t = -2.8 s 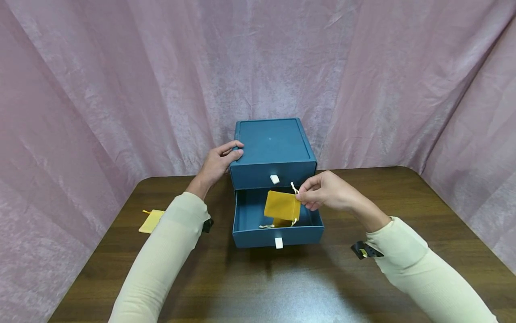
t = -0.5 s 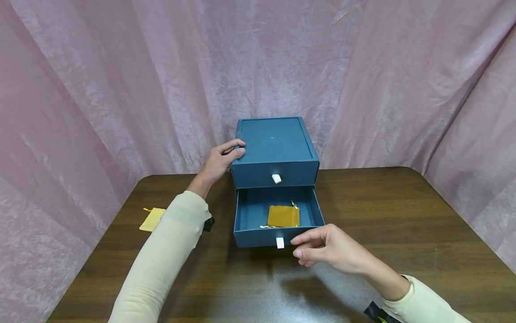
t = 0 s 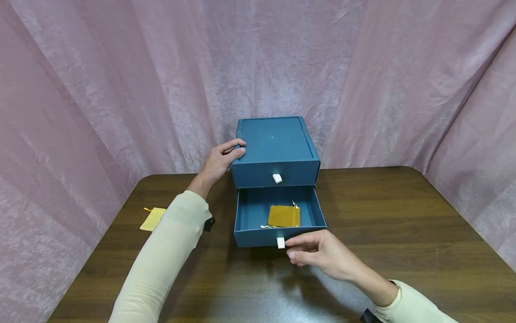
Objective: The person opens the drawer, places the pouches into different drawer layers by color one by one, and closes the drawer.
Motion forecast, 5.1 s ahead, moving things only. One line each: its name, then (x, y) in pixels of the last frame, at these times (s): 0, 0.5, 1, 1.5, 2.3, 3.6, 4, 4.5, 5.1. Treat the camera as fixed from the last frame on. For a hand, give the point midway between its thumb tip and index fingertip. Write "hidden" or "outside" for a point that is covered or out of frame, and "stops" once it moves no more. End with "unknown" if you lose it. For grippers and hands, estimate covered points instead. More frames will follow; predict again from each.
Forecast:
blue drawer with white handle: (281, 227) (280, 227) (280, 227) (280, 226) (279, 224) (279, 217) (278, 216) (277, 213) (278, 210)
right hand: (285, 250) (280, 248) (279, 246) (278, 244) (278, 241) (278, 233) (278, 231) (277, 228) (277, 225)

